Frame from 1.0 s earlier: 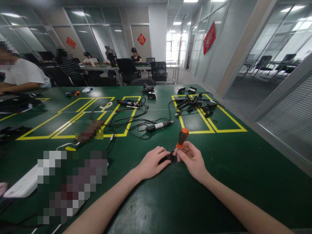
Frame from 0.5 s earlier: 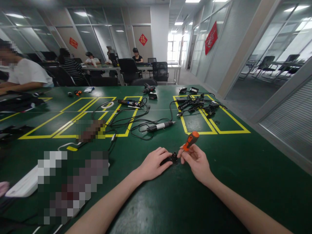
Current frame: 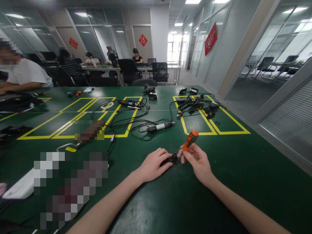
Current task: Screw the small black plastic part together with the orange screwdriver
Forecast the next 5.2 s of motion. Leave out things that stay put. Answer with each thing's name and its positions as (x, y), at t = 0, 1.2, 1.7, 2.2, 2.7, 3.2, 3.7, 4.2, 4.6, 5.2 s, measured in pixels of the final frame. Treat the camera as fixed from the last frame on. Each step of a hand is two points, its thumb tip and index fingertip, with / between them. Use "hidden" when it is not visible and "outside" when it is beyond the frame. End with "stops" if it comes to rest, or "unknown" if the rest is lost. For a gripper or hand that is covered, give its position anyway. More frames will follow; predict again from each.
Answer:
orange and black screwdriver: (189, 142) (190, 147) (189, 149) (187, 147) (189, 143) stops

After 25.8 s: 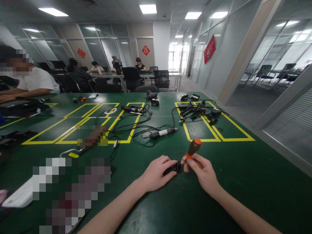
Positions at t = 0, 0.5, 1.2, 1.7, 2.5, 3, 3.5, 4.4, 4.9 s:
orange and black screwdriver: (191, 151) (190, 151) (191, 156) (192, 153) (179, 157) (183, 150) (195, 143) (190, 152) (186, 150)
small black plastic part: (175, 167) (176, 167) (175, 167) (175, 166) (177, 173) (173, 164) (166, 157) (172, 165) (172, 164)
left hand: (176, 174)/(178, 167) (176, 173)/(178, 167) (175, 173)/(178, 166) (176, 171)/(178, 165) (179, 174)/(181, 171) (176, 170)/(174, 164) (167, 167)/(167, 152) (173, 172)/(172, 165) (173, 172)/(172, 165)
right hand: (186, 159)/(184, 162) (186, 160)/(184, 162) (184, 163)/(185, 164) (185, 161)/(185, 163) (180, 167)/(181, 169) (181, 162)/(182, 163) (188, 155)/(187, 155) (182, 160)/(178, 161) (179, 160)/(176, 161)

